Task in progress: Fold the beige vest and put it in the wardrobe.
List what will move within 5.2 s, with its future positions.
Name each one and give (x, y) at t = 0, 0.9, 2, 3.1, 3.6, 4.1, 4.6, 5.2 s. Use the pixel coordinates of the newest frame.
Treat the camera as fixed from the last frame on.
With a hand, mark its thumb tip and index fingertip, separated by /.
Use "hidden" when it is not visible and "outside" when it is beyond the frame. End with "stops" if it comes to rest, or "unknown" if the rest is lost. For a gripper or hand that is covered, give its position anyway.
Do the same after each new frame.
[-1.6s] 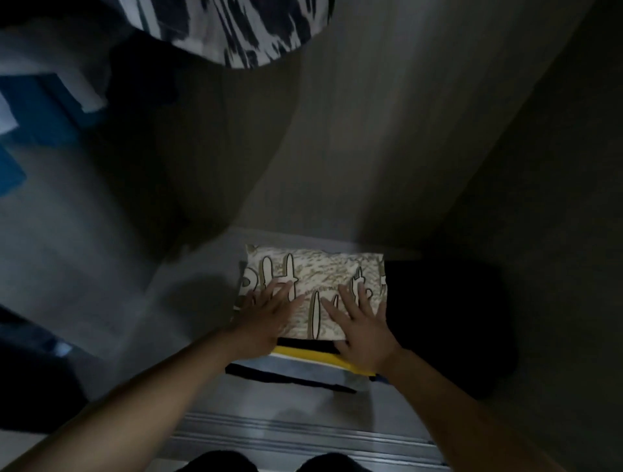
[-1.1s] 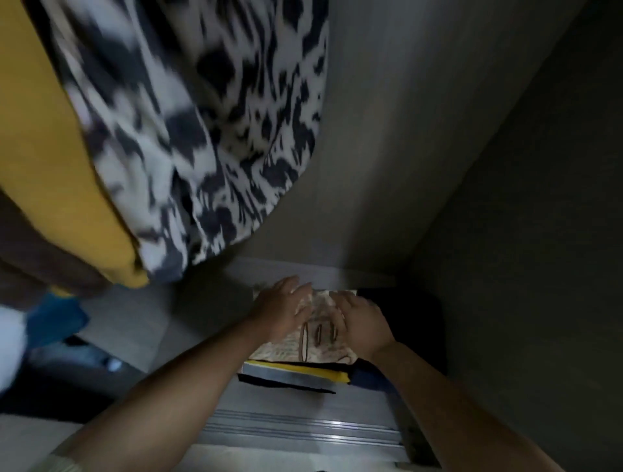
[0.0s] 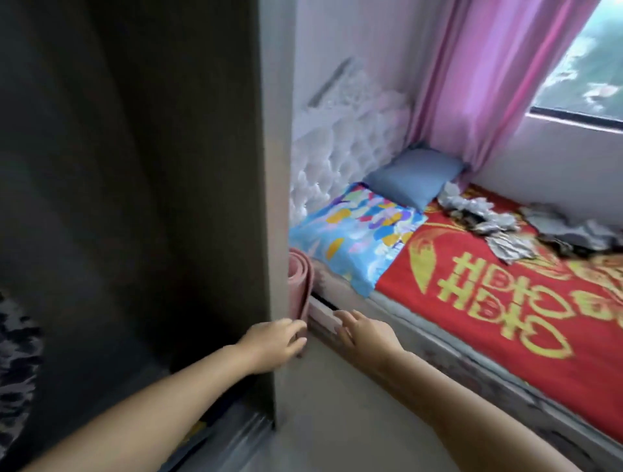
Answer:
beige vest with dark trim: (504, 239) (504, 239) (516, 243) (540, 249) outside outside outside outside
left hand: (307, 334)/(307, 321) (603, 314)/(595, 305) (515, 272)/(519, 261) (596, 218)/(596, 225) (620, 163)/(607, 167) outside (620, 227)/(616, 227) outside
right hand: (334, 324)/(332, 312) outside (535, 294)/(533, 288) (571, 238)/(567, 239) outside outside outside outside

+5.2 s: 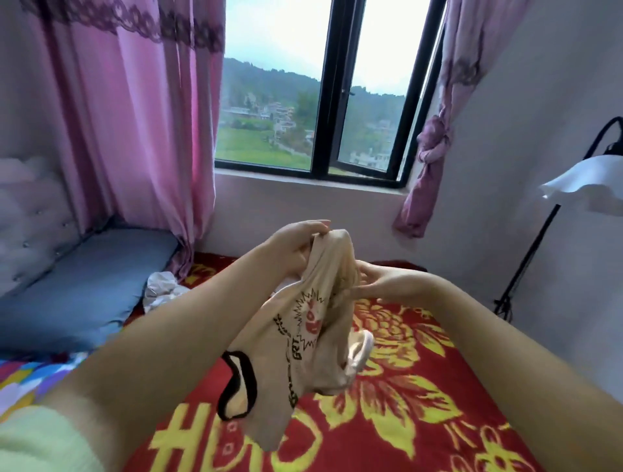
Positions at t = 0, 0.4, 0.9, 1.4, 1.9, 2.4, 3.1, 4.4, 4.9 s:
beige vest with dark trim: (300, 341) (306, 347) (328, 369) (268, 353) (258, 348) (289, 352) (296, 342) (284, 333) (318, 325)
left hand: (331, 232)/(335, 224) (328, 251)/(330, 261) (330, 231)/(326, 239) (321, 227)/(331, 223) (299, 236)/(297, 227) (287, 221)/(280, 226) (229, 217)/(234, 221) (246, 209)/(245, 229) (249, 211)/(250, 222)
right hand: (338, 293)/(335, 264) (354, 207)/(348, 218) (350, 275)/(343, 258) (299, 260)/(300, 261) (276, 255)/(269, 246) (319, 233)/(310, 242) (395, 227)/(385, 231) (395, 211)/(393, 234) (371, 199)/(373, 217)

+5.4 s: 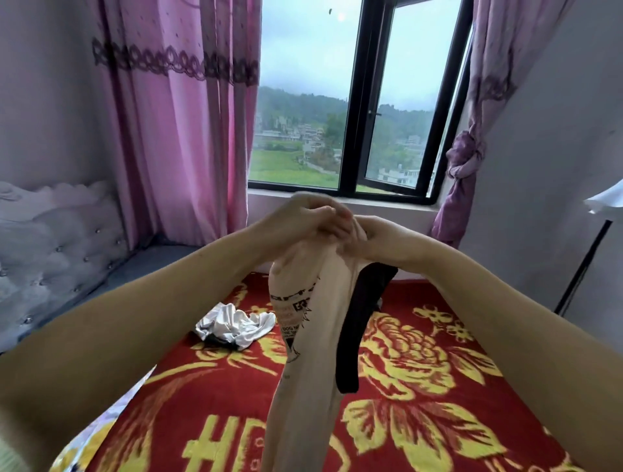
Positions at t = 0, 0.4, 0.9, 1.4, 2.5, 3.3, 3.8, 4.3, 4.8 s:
beige vest with dark trim: (316, 341) (320, 341) (316, 354) (321, 271) (299, 444) (299, 469) (298, 464) (301, 470) outside
left hand: (336, 213)/(349, 216) (315, 246)/(310, 243) (314, 247)/(302, 249) (317, 238)/(306, 234) (282, 467)/(272, 441) outside (276, 462)/(267, 441) outside outside
right hand: (336, 249)/(324, 240) (366, 237)/(338, 234) (367, 252)/(362, 256) (373, 228)/(358, 230) (325, 463)/(320, 446) outside (312, 463)/(310, 443) outside outside

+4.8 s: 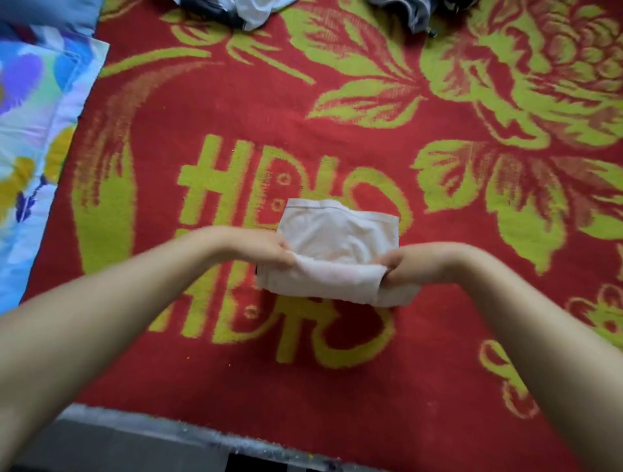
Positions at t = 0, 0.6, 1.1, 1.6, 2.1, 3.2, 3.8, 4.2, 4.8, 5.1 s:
beige vest with dark trim: (336, 255) (338, 213) (339, 212) (339, 216) (333, 214) hidden hidden hidden outside outside
left hand: (291, 263)/(281, 274) (333, 203)/(332, 177) (324, 235)/(321, 211) (300, 274)/(309, 234) (296, 227)/(327, 195) unknown
right hand: (385, 286)/(361, 295) (340, 208)/(346, 182) (347, 229)/(355, 202) (354, 284)/(353, 239) (370, 230)/(350, 196) unknown

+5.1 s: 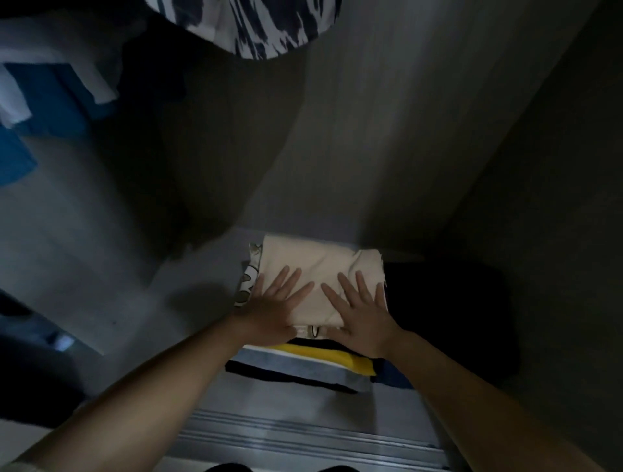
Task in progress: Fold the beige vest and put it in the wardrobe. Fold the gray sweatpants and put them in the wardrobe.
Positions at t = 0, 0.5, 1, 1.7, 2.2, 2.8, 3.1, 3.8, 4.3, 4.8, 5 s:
beige vest with dark trim: (319, 282) (345, 203) (345, 203) hidden hidden hidden hidden hidden hidden hidden hidden
left hand: (290, 326)/(313, 279) (316, 260)/(323, 217) unknown
right hand: (320, 325)/(324, 281) (360, 244)/(355, 224) unknown

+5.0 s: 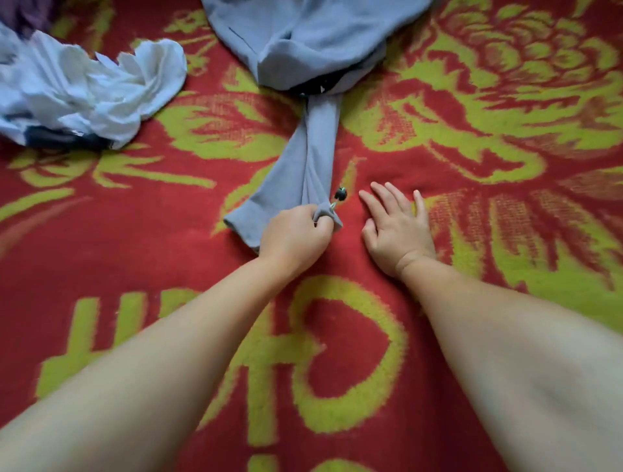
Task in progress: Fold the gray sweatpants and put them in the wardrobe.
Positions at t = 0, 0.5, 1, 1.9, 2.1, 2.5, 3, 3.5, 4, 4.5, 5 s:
gray sweatpants: (307, 58) (209, 168) outside outside outside hidden hidden hidden hidden hidden hidden
left hand: (325, 215)/(319, 235) outside unknown
right hand: (368, 219)/(363, 192) (314, 373)/(295, 307) unknown

